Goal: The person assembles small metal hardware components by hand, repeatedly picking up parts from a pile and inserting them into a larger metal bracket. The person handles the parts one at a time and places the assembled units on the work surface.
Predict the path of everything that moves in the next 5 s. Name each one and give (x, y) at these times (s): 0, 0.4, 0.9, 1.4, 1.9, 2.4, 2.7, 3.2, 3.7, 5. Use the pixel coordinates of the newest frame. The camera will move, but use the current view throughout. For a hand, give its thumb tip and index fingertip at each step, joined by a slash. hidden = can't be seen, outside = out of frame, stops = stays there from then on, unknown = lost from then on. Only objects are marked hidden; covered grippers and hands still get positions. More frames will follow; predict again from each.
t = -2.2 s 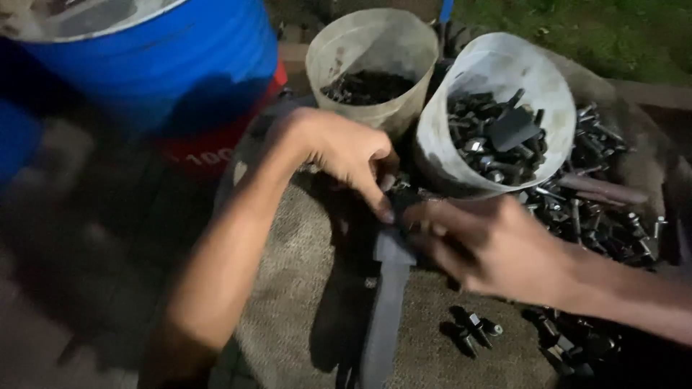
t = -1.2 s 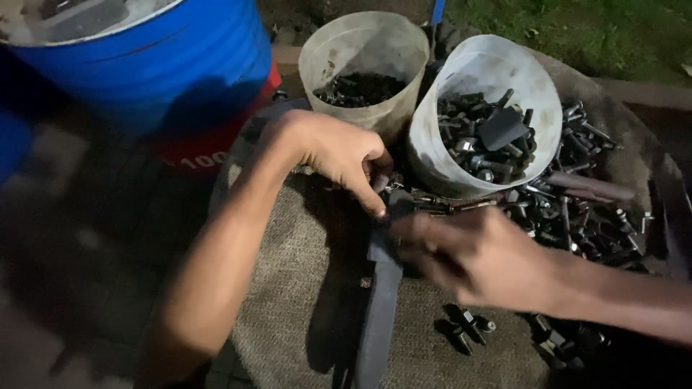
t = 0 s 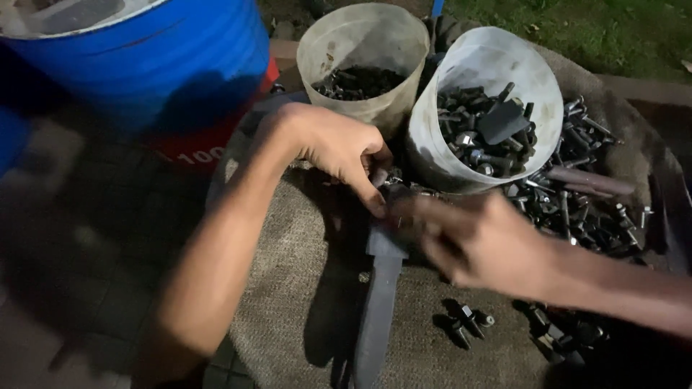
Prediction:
short hex-head bolt: (398, 221) (401, 219) (406, 215) (403, 237) (401, 237) (395, 245) (390, 249) (388, 248) (390, 250) (394, 231)
left hand: (382, 215)/(364, 188) (382, 214)/(362, 189) (384, 217)/(360, 183) (381, 211)/(364, 192) (402, 213)/(364, 191) (395, 210)/(363, 190) (388, 209)/(363, 190) (395, 208)/(365, 192) (397, 205)/(365, 196) (387, 209)/(360, 187)
right hand: (436, 231)/(395, 217) (443, 241)/(409, 240) (411, 226)/(399, 200) (431, 244)/(394, 234) (413, 248)/(402, 242) (420, 239)/(411, 227) (416, 260)/(395, 248) (409, 254)/(391, 237) (416, 261)/(393, 243) (412, 239)/(396, 219)

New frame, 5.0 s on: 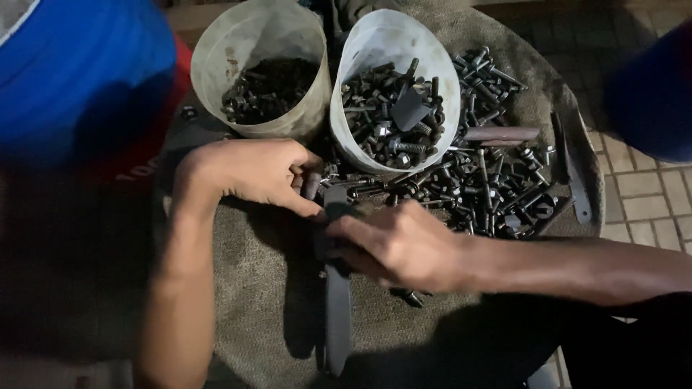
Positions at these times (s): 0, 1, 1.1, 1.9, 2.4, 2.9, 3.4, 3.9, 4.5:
right hand: (350, 245)/(332, 231) (351, 248)/(337, 240) (361, 234)/(343, 228) (369, 225)/(341, 217) (368, 236)/(343, 221) (362, 226)/(343, 216) (362, 231)/(338, 217) (359, 231)/(343, 227) (354, 247)/(329, 235)

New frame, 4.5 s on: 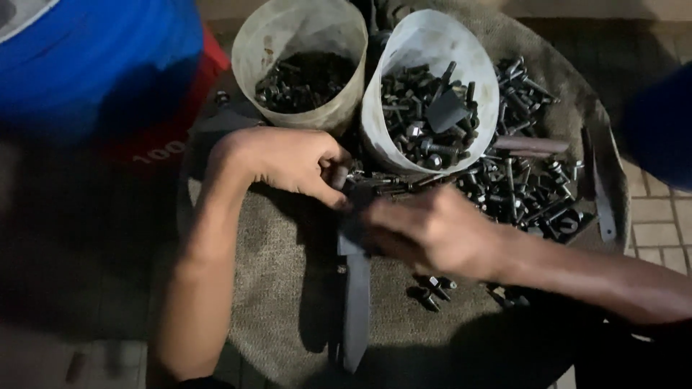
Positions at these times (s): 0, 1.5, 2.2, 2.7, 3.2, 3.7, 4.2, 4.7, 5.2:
short hex-head bolt: hidden (404, 230) (424, 231) (367, 215) (361, 214) (367, 213) (367, 216) (371, 219) (367, 224)
left hand: (356, 207)/(323, 195) (353, 208)/(323, 194) (353, 211)/(334, 203) (351, 211)/(320, 193) (342, 207)/(326, 197) (343, 205)/(324, 198) (349, 208)/(320, 198) (352, 203)/(323, 204) (354, 201)/(342, 210)
right hand: (380, 242)/(357, 228) (417, 231)/(395, 233) (430, 234)/(426, 233) (377, 220)/(360, 217) (365, 225)/(359, 207) (371, 223)/(371, 209) (371, 225)/(365, 215) (383, 226)/(376, 223) (370, 235)/(367, 224)

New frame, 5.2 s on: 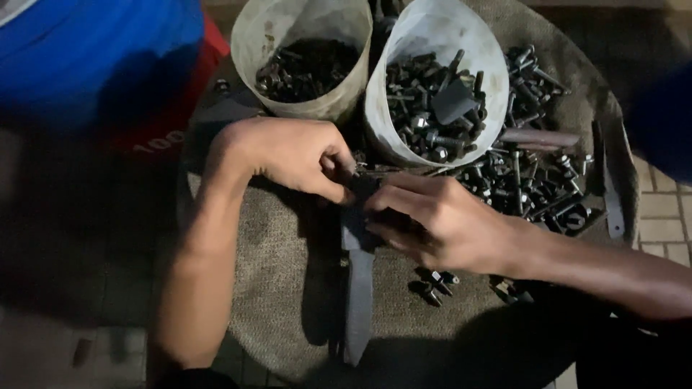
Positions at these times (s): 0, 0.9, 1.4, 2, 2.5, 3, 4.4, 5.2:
small dark sandpaper piece: (356, 227) (350, 215) stops
left hand: (356, 194)/(344, 202) (339, 188)/(355, 198) (335, 185)/(350, 194) (341, 189)/(348, 200) (342, 192)/(354, 193) (346, 192)/(351, 199) stops
right hand: (373, 229)/(369, 217) (380, 216)/(375, 213) (389, 209)/(379, 218) (383, 243)/(374, 236) (386, 237)/(363, 225) (383, 237)/(376, 227) (381, 220)/(374, 206) (393, 226)/(378, 208)

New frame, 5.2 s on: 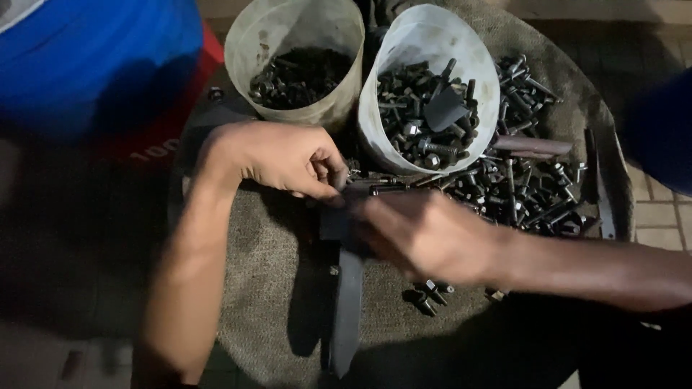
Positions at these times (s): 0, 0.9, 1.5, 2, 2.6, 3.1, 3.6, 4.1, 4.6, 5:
short hex-head bolt: hidden (360, 215) (361, 219) (362, 223) (357, 229) (356, 234) (357, 234) hidden hidden hidden
right hand: (385, 233)/(370, 215) (384, 226)/(369, 215) (374, 249)/(361, 238) (379, 234)/(365, 224) (372, 228)/(356, 221) (383, 237)/(357, 225) (382, 244)/(355, 227) (373, 213)/(355, 197) (383, 237)/(366, 222) (370, 230)/(356, 218)

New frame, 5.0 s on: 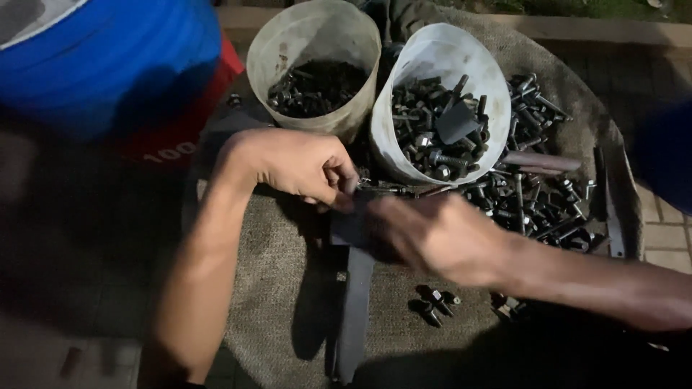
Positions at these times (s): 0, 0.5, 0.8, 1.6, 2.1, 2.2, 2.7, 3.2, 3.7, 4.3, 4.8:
right hand: (380, 236)/(367, 224) (385, 224)/(376, 209) (383, 223)/(366, 204) (391, 231)/(372, 214) (394, 241)/(370, 227) (388, 224)/(371, 210) (390, 245)/(370, 232) (391, 253)/(364, 233) (392, 233)/(373, 209) (390, 223)/(374, 202) (380, 246)/(360, 228)

